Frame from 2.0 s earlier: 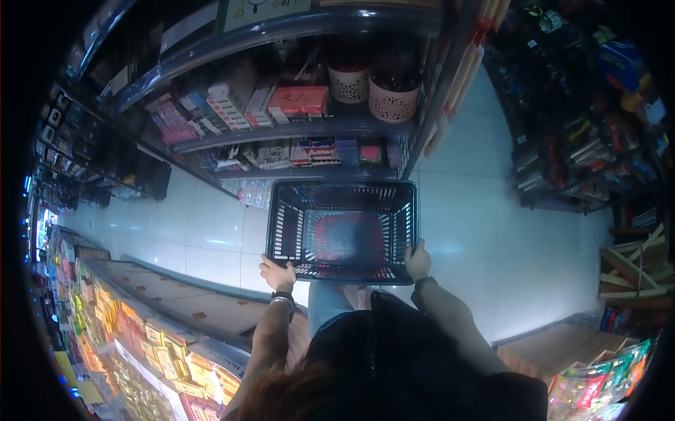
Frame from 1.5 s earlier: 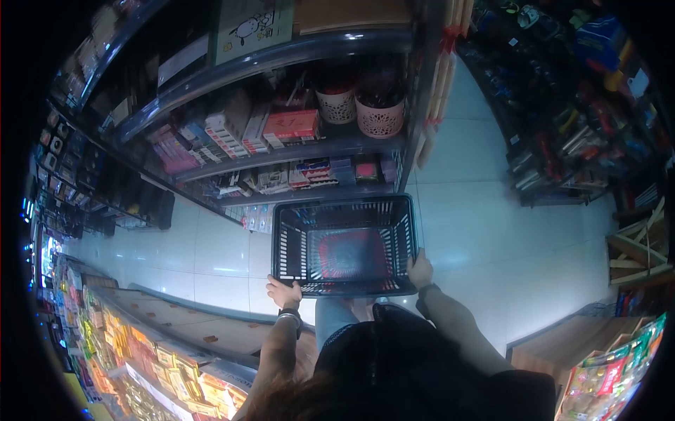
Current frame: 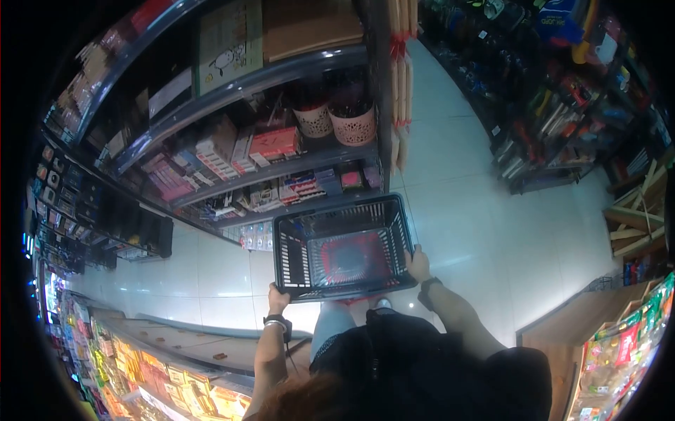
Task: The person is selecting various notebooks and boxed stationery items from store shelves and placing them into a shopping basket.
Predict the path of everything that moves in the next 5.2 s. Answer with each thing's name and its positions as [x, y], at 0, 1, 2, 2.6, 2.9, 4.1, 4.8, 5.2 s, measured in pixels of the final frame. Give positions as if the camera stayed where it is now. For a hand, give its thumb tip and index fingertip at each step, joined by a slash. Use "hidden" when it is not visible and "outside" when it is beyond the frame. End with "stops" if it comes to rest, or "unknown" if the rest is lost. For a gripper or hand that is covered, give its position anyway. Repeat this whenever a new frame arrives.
brown kraft notebook: [312, 26] [320, 14] [260, 137] [329, 278] [346, 258] [340, 252] stops
brown kraft notebook: hidden hidden [274, 18] [274, 18] [274, 18] [274, 18] [277, 15] [237, 9]
left hand: [287, 293]/[274, 282] [282, 268]/[280, 269] [226, 182]/[270, 171] [270, 257]/[298, 256] [324, 262]/[328, 260] [276, 242]/[281, 242] [277, 247]/[280, 246] [265, 242]/[271, 240]
right hand: [406, 252]/[415, 247] [252, 45]/[287, 22] [273, 174]/[256, 147] [375, 266]/[367, 258] [374, 255]/[368, 249] [257, 44]/[275, 30] [263, 30]/[267, 25] [277, 18]/[259, 10]

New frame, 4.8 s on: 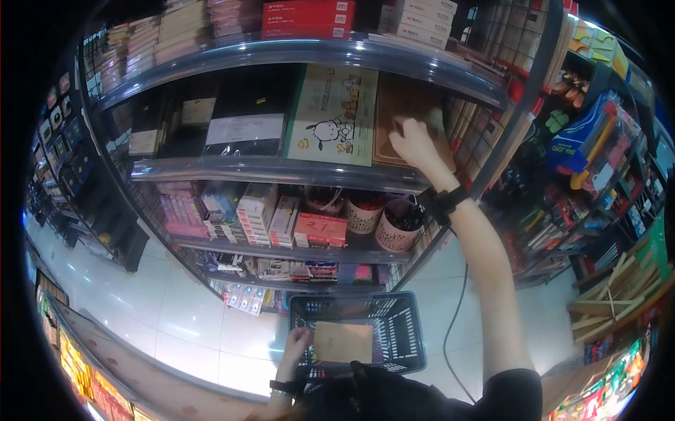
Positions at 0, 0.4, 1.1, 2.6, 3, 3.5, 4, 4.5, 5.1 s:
brown kraft notebook: [411, 124] [435, 127] [352, 347] [344, 342] [344, 342] [344, 342] [344, 342] hidden hidden
brown kraft notebook: hidden [406, 152] [406, 152] [406, 152] [406, 152] [411, 128] [393, 184] [349, 336] [350, 341]
left hand: [308, 333]/[308, 331] [308, 331]/[311, 328] [322, 341]/[326, 340] [315, 323]/[317, 324] [308, 334]/[304, 331] [301, 339]/[296, 335] [299, 292]/[327, 299] [309, 341]/[316, 336] [305, 351]/[306, 353]
right hand: [395, 133]/[395, 126] [470, 171]/[466, 157] [398, 359]/[390, 355] [378, 330]/[377, 327] [416, 199]/[419, 182] [370, 132]/[384, 122] [440, 226]/[445, 210] [402, 352]/[398, 340] [380, 343]/[377, 338]

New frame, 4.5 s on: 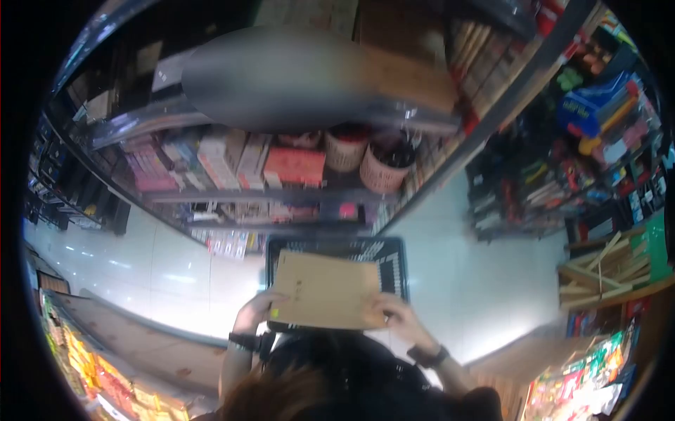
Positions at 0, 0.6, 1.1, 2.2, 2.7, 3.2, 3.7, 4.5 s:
brown kraft notebook: [406, 61] hidden hidden [401, 51] [436, 43] [338, 299] [329, 307] [328, 295]
left hand: [283, 298]/[292, 290] [281, 307]/[284, 308] [279, 327]/[281, 327] [265, 287]/[263, 278] [278, 278]/[287, 275] [295, 288]/[309, 291] [304, 299]/[310, 291] [311, 287]/[296, 283]
right hand: [383, 318]/[378, 302] [364, 292]/[361, 287] [355, 291]/[352, 293] [334, 69]/[370, 49] [508, 89]/[498, 74] [403, 327]/[398, 330] [366, 316]/[366, 300] [360, 294]/[361, 293]

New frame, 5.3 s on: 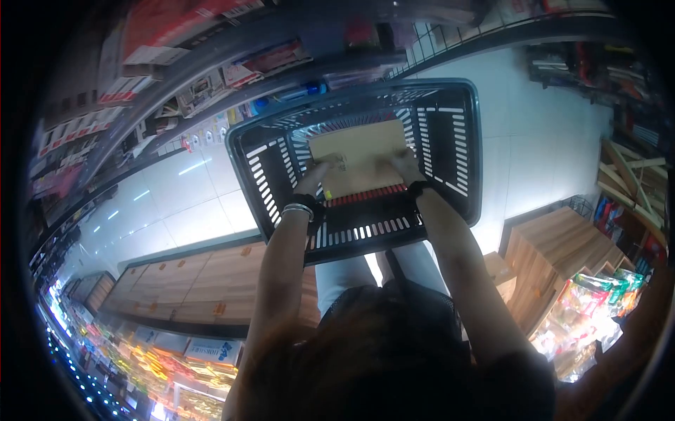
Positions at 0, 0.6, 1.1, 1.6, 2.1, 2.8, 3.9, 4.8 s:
brown kraft notebook: hidden hidden hidden hidden outside [371, 200] [355, 172] [355, 172]
left hand: [332, 164]/[317, 161] [276, 230]/[279, 221] [263, 237]/[263, 227] [252, 236]/[255, 219] [152, 370]/[300, 385] [333, 219]/[333, 198] [315, 178]/[320, 173] [239, 241]/[237, 229]

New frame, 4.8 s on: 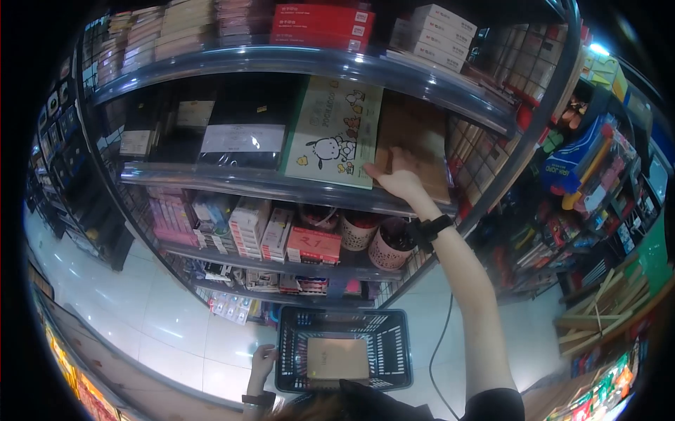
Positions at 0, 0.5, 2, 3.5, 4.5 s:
brown kraft notebook: [412, 145] [408, 143] [343, 312] [338, 357] [339, 349]
left hand: [274, 351]/[273, 347] [281, 344]/[278, 339] [338, 331]/[338, 319] [312, 366]/[305, 365] [304, 354]/[306, 353]
right hand: [367, 166]/[394, 148] [390, 166]/[410, 153] [392, 357]/[397, 347] [365, 359]/[364, 352] [390, 326]/[388, 322]

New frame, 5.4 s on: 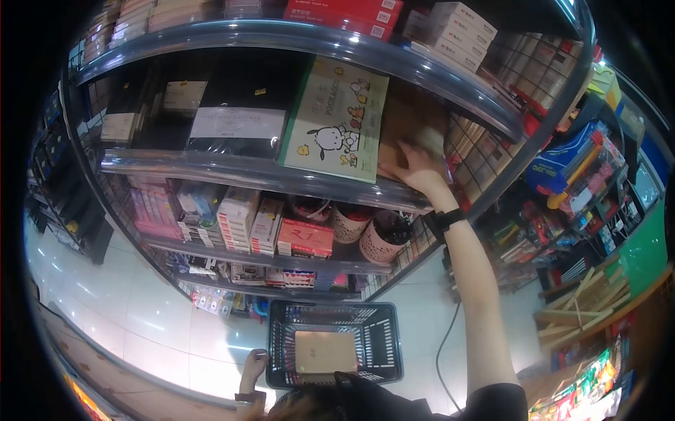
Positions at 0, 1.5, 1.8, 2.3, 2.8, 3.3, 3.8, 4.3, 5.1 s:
brown kraft notebook: [413, 135] [341, 362] [333, 351] [327, 351] stops
brown kraft notebook: hidden hidden hidden hidden hidden [389, 152] [389, 152] [406, 134] [421, 147]
left hand: [267, 355]/[265, 351] [316, 359]/[307, 337] [311, 345]/[301, 335] [301, 342]/[298, 343] [302, 346]/[296, 346] [306, 328]/[306, 327] [278, 356]/[278, 351] [264, 354]/[262, 347] [295, 342]/[298, 337]
right hand: [384, 168]/[402, 139] [383, 357]/[377, 357] [362, 350]/[358, 350] [351, 353]/[349, 353] [351, 350]/[350, 350] [372, 329]/[367, 325] [423, 183]/[420, 166] [382, 171]/[396, 143] [504, 192]/[503, 179]

